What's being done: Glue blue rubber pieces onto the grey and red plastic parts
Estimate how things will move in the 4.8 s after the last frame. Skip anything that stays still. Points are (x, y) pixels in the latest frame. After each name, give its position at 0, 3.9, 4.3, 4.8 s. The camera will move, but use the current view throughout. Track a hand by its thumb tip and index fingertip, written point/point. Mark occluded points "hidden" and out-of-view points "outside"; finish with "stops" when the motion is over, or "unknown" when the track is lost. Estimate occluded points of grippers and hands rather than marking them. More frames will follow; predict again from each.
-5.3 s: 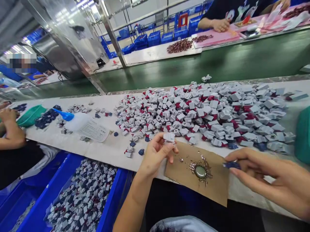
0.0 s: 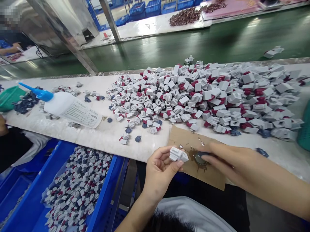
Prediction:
grey and red plastic part: hidden (156, 143) (167, 146) (182, 157)
left hand: (185, 160)/(178, 148) (157, 146)/(153, 135) (173, 151)/(166, 139) (193, 167)/(182, 151)

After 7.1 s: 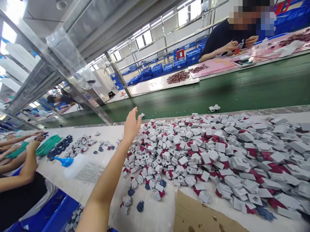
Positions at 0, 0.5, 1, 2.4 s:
grey and red plastic part: hidden hidden (140, 173) outside
left hand: (138, 120)/(136, 112) (142, 112)/(139, 110) (141, 173)/(143, 160) outside

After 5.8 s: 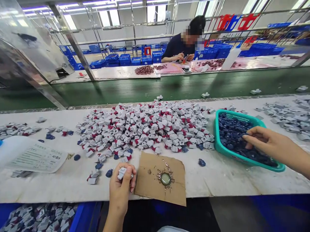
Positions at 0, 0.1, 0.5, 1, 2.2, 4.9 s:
grey and red plastic part: (123, 173) (124, 173) (125, 172) (132, 189) (146, 184) hidden
blue rubber piece: hidden hidden (226, 142) (173, 177) hidden hidden
left hand: (131, 164)/(131, 172) (132, 164)/(132, 172) (133, 165)/(132, 172) (141, 181)/(140, 189) (153, 188)/(148, 177) (151, 95)/(149, 93)

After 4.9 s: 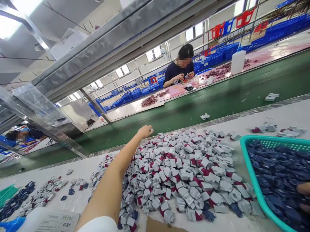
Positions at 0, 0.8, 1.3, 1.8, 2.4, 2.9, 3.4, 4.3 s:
grey and red plastic part: hidden (151, 164) outside outside outside outside outside outside
left hand: (155, 130)/(154, 128) (155, 170)/(155, 157) outside outside outside outside outside outside

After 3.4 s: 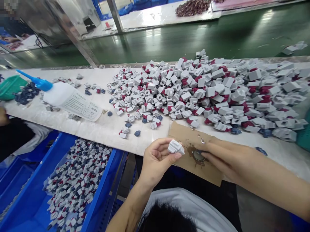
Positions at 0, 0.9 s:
grey and red plastic part: (176, 148) (186, 153)
left hand: (183, 154)/(174, 142) (195, 161)/(183, 151)

